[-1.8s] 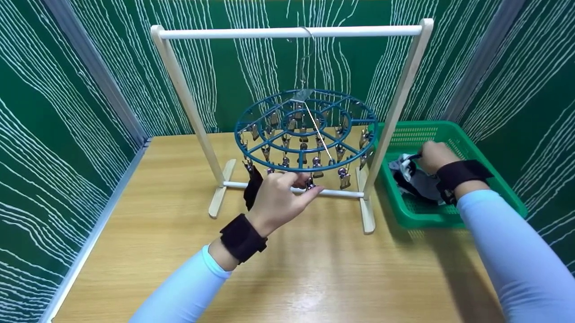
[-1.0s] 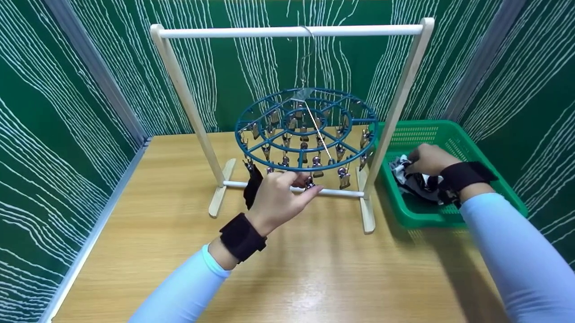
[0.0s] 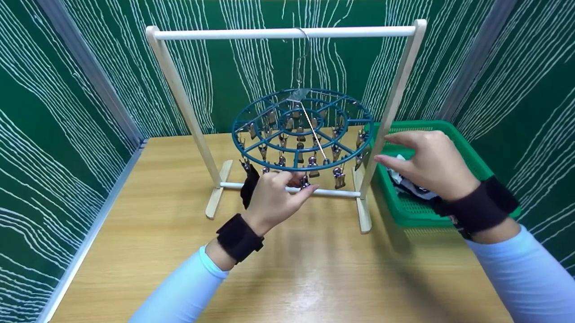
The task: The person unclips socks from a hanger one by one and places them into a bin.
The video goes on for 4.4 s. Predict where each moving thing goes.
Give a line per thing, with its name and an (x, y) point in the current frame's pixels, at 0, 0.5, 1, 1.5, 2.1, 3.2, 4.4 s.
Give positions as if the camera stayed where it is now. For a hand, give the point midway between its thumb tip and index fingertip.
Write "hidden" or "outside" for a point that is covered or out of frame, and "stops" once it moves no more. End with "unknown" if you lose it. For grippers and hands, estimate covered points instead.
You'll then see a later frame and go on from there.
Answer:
left hand: (322, 184) (324, 184) (325, 186) (321, 190) (266, 163) (263, 156) (289, 167)
right hand: (390, 148) (352, 162) (348, 160) (353, 157) (362, 154) (370, 147) (346, 162)

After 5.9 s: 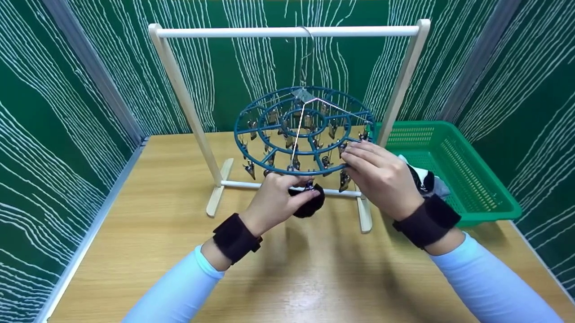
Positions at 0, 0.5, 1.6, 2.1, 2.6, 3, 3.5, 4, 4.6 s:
plain black sock: (310, 203) (311, 208) (314, 206) (316, 208) (317, 211) (319, 219) (333, 221) (368, 199) (414, 166)
right hand: (355, 159) (360, 177) (323, 215) (326, 205) (328, 211) (335, 210) (348, 206) (381, 187) (431, 150)

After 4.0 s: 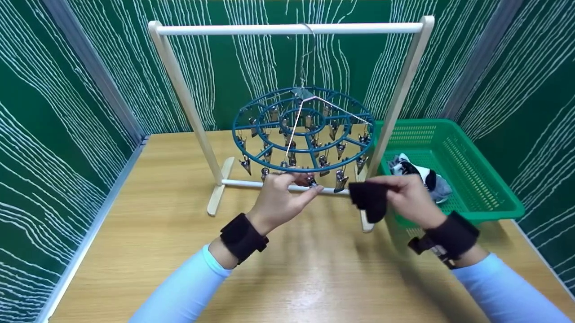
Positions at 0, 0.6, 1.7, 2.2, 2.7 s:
plain black sock: (370, 199) (417, 166) (433, 163) (424, 172) (415, 182)
right hand: (383, 186) (434, 149) (454, 142) unknown

